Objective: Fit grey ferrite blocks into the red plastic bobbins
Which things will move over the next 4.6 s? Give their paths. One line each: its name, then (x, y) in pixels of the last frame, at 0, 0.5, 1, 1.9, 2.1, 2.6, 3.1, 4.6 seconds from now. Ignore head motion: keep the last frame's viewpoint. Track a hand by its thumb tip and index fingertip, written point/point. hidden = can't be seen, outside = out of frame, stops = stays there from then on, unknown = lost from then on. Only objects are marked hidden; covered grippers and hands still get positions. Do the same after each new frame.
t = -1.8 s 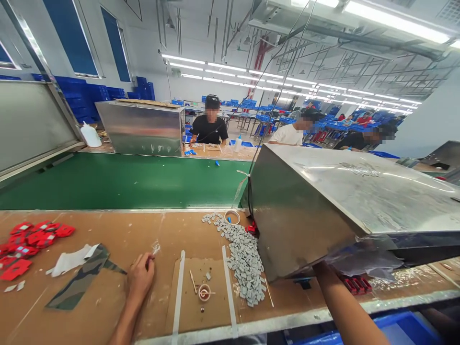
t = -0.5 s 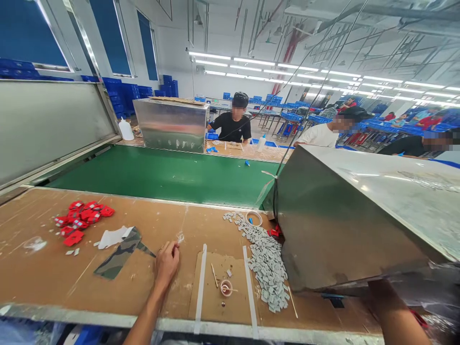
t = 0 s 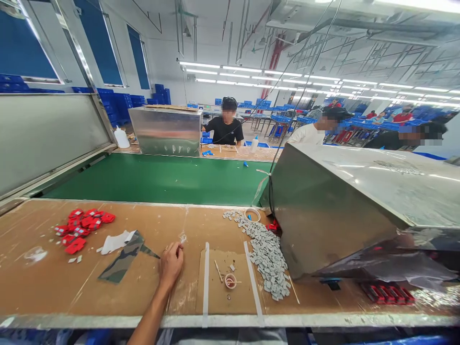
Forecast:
bunch of red plastic bobbins: hidden (308, 300) (196, 229) (201, 225) stops
red plastic bobbin: hidden hidden hidden (216, 252) (211, 256) (220, 242) stops
left hand: (178, 249)/(182, 250) (180, 252)/(185, 254) (179, 252)/(184, 252) (220, 256)/(221, 249) (211, 263)/(215, 254) (225, 247)/(226, 241) (226, 248)/(225, 243) (226, 244)/(223, 240)

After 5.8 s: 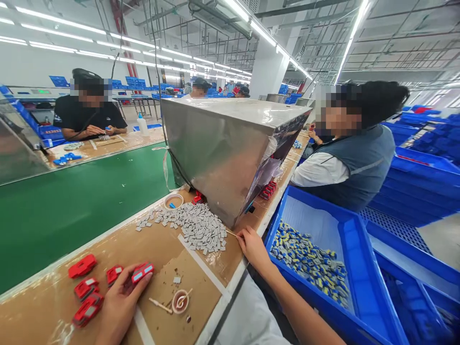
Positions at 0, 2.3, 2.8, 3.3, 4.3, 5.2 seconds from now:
thin wooden applicator stick: (234, 234) (245, 217) (243, 217) hidden hidden hidden
right hand: (239, 235)/(237, 239) (244, 220)/(242, 217) (242, 218)/(237, 216) (243, 218)/(236, 218) (243, 216)/(239, 222) (242, 214)/(236, 219)

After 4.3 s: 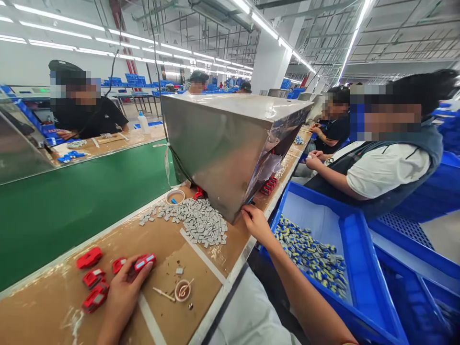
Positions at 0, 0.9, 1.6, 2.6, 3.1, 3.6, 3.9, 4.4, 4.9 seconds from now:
red plastic bobbin: (143, 264) (145, 262) (141, 264) (136, 289) (150, 247) (152, 244) (145, 264) (139, 334) (140, 333)
thin wooden applicator stick: hidden hidden hidden (236, 236) (233, 235) (228, 241) (226, 247) (222, 251) (233, 227)
left hand: (153, 261)/(148, 257) (157, 261)/(148, 257) (152, 261)/(143, 258) (144, 285)/(135, 282) (156, 247)/(152, 242) (159, 242)/(156, 239) (156, 261)/(151, 258) (146, 329)/(143, 323) (147, 331)/(140, 324)
right hand: (242, 211)/(239, 217) (242, 210)/(236, 214) (243, 211)/(236, 212) (236, 242)/(238, 240) (233, 243)/(234, 237) (226, 243)/(229, 241) (229, 251)/(228, 249) (227, 253)/(225, 253) (234, 227)/(235, 230)

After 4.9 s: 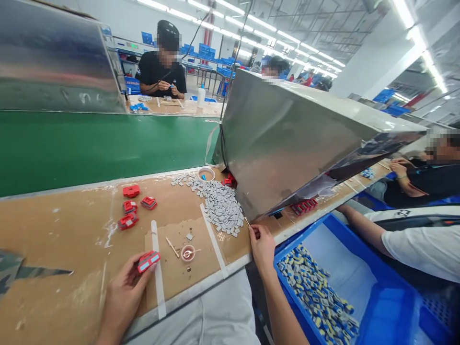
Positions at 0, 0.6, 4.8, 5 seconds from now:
red plastic bobbin: (148, 262) (148, 260) hidden (147, 284)
thin wooden applicator stick: (249, 224) (246, 223) (237, 235) (212, 233)
right hand: (251, 225)/(249, 228) (250, 232)/(245, 226) (239, 240)/(234, 237) (214, 246)/(210, 233)

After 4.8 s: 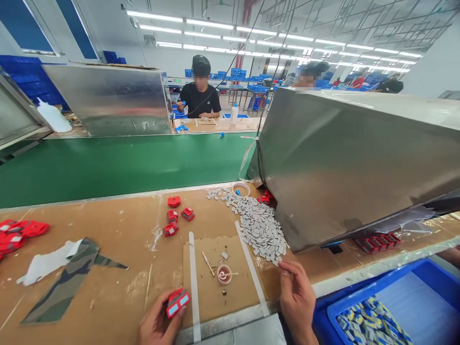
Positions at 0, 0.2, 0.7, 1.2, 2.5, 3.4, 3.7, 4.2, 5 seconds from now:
red plastic bobbin: hidden (185, 295) (193, 301) (204, 305) (206, 306) (206, 305) (204, 305) (200, 308) (212, 319)
thin wooden applicator stick: (280, 263) (250, 254) (232, 274) (230, 269) (213, 296) (212, 296) (231, 276) hidden hidden
right hand: (283, 270)/(277, 265) (253, 271)/(248, 254) (237, 275)/(231, 274) (233, 266)/(236, 276) (218, 296)/(220, 305) (218, 295)/(219, 304) (232, 276)/(232, 282) (276, 264)/(273, 260) (254, 305)/(242, 302)

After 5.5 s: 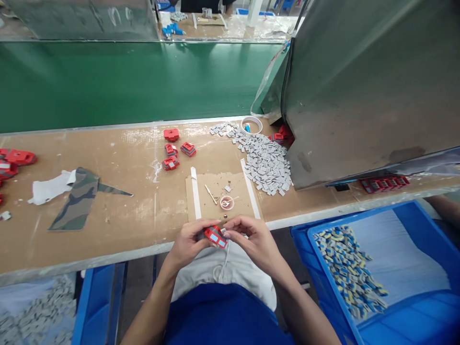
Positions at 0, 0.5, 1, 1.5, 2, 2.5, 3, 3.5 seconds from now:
red plastic bobbin: (215, 237) (218, 237) (219, 238) (220, 245) (223, 248) (234, 253) (234, 241) (238, 231)
small grey ferrite block: (224, 232) (223, 232) (223, 236) (225, 244) (229, 252) (237, 253) (236, 241) (243, 230)
left hand: (218, 242)/(220, 224) (220, 242)/(224, 225) (221, 241)/(226, 227) (223, 248)/(229, 239) (220, 252)/(224, 245) (224, 259)/(228, 257) (225, 248)/(229, 248) (231, 239)/(232, 227)
right hand: (221, 232)/(223, 234) (225, 231)/(228, 243) (227, 235)/(227, 245) (225, 241)/(230, 250) (228, 257)/(225, 239) (232, 265)/(231, 246) (234, 253)/(231, 237) (239, 241)/(237, 225)

